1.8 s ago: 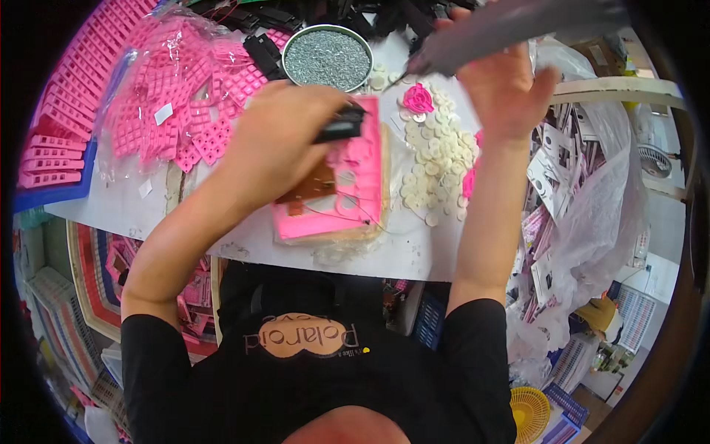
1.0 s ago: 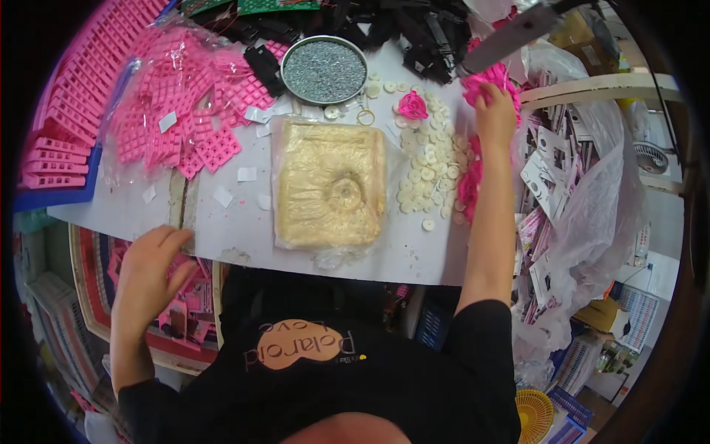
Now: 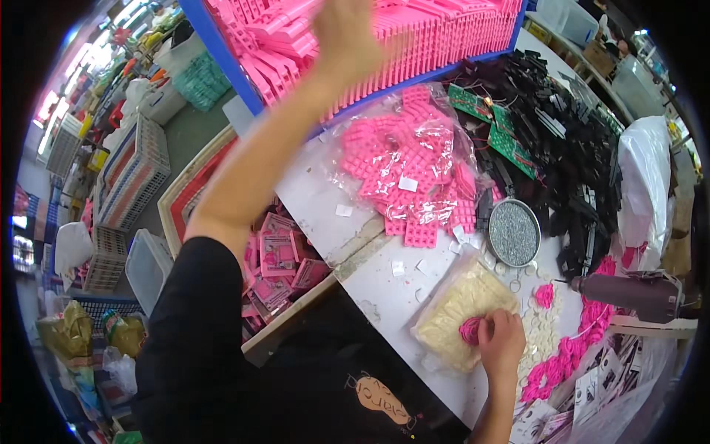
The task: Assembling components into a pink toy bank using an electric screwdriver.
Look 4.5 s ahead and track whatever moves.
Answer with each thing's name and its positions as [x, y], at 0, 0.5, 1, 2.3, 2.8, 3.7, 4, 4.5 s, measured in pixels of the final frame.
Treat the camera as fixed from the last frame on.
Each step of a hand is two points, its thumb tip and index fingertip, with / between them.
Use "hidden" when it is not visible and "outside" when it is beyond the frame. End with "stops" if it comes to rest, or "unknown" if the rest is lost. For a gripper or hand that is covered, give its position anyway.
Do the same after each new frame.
pink toy bank front panel: hidden hidden [412, 160] [466, 287] [470, 294] [467, 291] stops
Hello Kitty printed face card: hidden hidden [589, 383] [450, 281] [447, 292] [455, 292] [455, 294] [450, 289]
right hand: [487, 323]/[490, 323] [480, 320]/[486, 315] [583, 388]/[592, 383] [456, 322]/[490, 302] [454, 329]/[487, 302] [451, 352]/[470, 314] [450, 356]/[466, 321] [446, 350]/[462, 317]

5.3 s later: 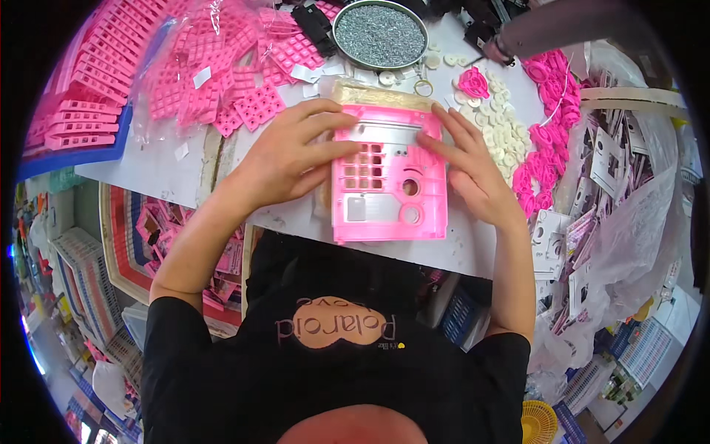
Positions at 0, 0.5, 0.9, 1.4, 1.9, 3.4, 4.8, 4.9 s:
grey electric screwdriver: [560, 27] [560, 27] [560, 27] [560, 27] [560, 27] [560, 27] [563, 216] [563, 216]
pink toy bank front panel: [389, 173] [389, 154] [382, 147] stops
Hello Kitty printed face card: [383, 144] [387, 120] stops
small white plastic disc: hidden hidden hidden [464, 184] [404, 201] hidden hidden hidden
left hand: [329, 160]/[353, 146] [350, 187]/[385, 168] [364, 196]/[389, 170] [380, 204]/[400, 184] [393, 215]/[394, 206] [388, 52]/[379, 46] [389, 180]/[393, 179] [397, 188]/[393, 183]
right hand: [443, 176]/[424, 138] [430, 173]/[425, 128] [478, 144]/[486, 116] [458, 190]/[465, 182] [414, 204]/[419, 193] [410, 163]/[418, 154] [515, 229]/[532, 158] [523, 233]/[541, 162]

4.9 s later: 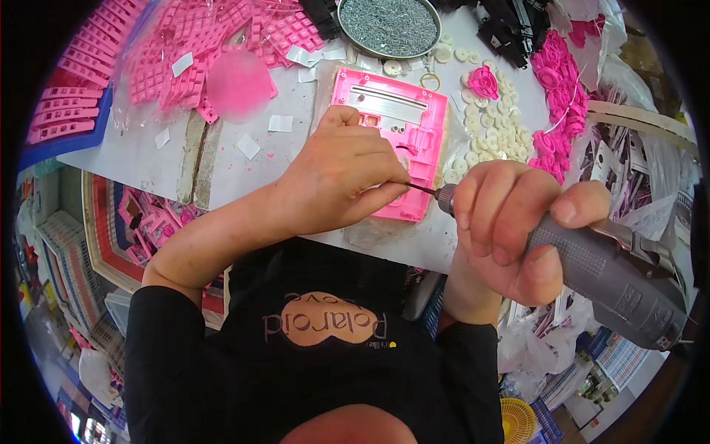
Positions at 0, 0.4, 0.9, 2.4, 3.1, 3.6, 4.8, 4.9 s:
grey electric screwdriver: [577, 255] [583, 233] [526, 221] [679, 164] stops
brown and green circuit board with wires: hidden hidden hidden hidden outside outside [285, 119] [284, 118]
left hand: [396, 191]/[393, 186] [388, 201]/[406, 169] [380, 188]/[380, 183] [282, 136]/[303, 125] outside outside [283, 149]/[305, 125] [281, 141]/[303, 116]
right hand: [542, 279]/[573, 207] [529, 213]/[553, 164] [418, 170]/[446, 157] [361, 128]/[365, 114] [332, 223]/[347, 131] [328, 226]/[337, 131] [399, 158]/[370, 133] [405, 166]/[386, 153]

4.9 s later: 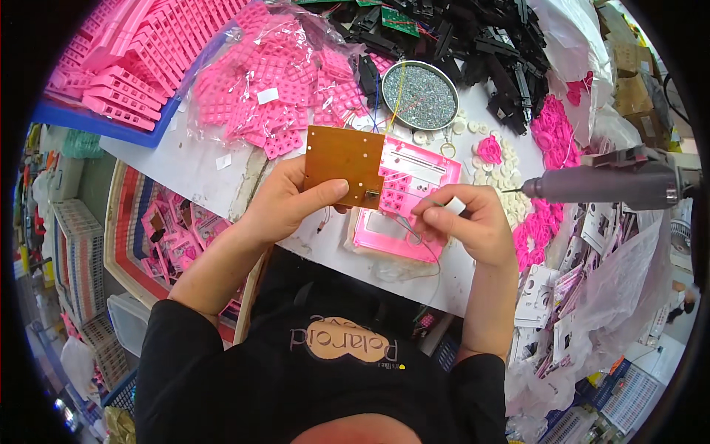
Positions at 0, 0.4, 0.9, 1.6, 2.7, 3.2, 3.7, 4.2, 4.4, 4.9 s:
grey electric screwdriver: [605, 184] [605, 184] [605, 184] [605, 184] [605, 184] [605, 184] [553, 227] [546, 224] [525, 189] [528, 180]
brown and green circuit board with wires: [344, 168] [374, 212] [398, 220] [398, 194] [392, 189] [399, 186] stops
left hand: [341, 184]/[356, 169] [365, 231]/[388, 216] [366, 266]/[380, 232] [345, 283]/[356, 224] [418, 98]/[415, 94] [437, 93]/[434, 87] [394, 221]/[403, 214] [391, 211]/[395, 203] [384, 208]/[388, 201] [392, 209]/[395, 201]
right hand: [428, 213]/[414, 203] [466, 254]/[408, 187] [410, 220]/[399, 192] [403, 189]/[402, 167] [383, 232]/[395, 194] [603, 165]/[623, 149] [514, 238]/[525, 164] [478, 208]/[493, 169] [454, 168]/[469, 146] [445, 171]/[454, 146]

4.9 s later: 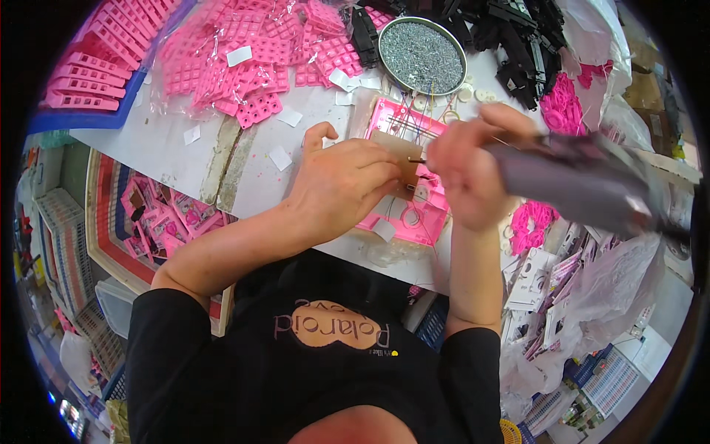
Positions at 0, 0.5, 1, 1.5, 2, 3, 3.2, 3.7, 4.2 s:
grey electric screwdriver: [560, 178] [559, 214] [573, 218] [584, 216] [536, 163] [555, 177] [552, 188] [562, 216] [532, 142]
left hand: [386, 183]/[389, 175] [389, 177]/[393, 171] [402, 174]/[405, 168] [421, 149]/[419, 132] [413, 53]/[405, 55] [366, 165]/[355, 157] [376, 174]/[368, 165] [367, 180]/[362, 178] [352, 194]/[360, 190]
right hand: [459, 151]/[471, 120] [498, 208]/[510, 143] [534, 213]/[541, 150] [538, 190]/[549, 144] [435, 126]/[444, 97] [457, 144]/[463, 83] [476, 167]/[478, 95] [488, 224]/[494, 133] [409, 108]/[423, 90]

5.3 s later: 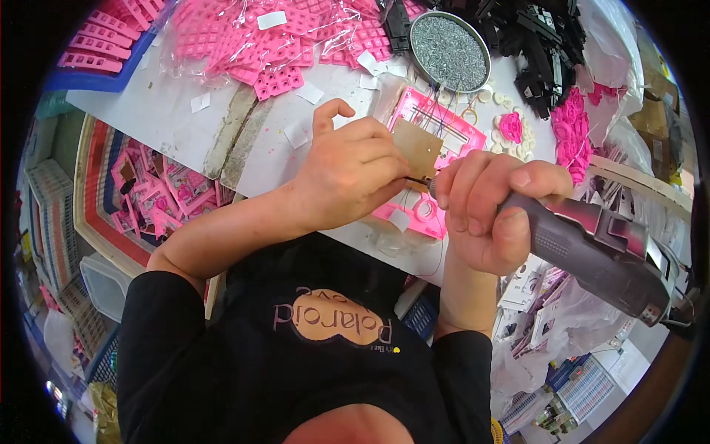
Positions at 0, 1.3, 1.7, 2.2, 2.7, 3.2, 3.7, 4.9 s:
grey electric screwdriver: [566, 242] [639, 135] stops
left hand: [394, 183]/[405, 171] [401, 193]/[405, 181] [406, 193]/[410, 181] [392, 185]/[397, 174] [394, 188]/[396, 180] [402, 192]/[398, 187] [399, 183]/[403, 173] [351, 188]/[369, 172]
right hand: [512, 227]/[525, 166] [421, 185]/[416, 177] [420, 186]/[420, 182] [425, 188]/[425, 184] [420, 189]/[421, 183] [415, 194]/[422, 184] [403, 207]/[409, 195] [391, 215]/[389, 183]

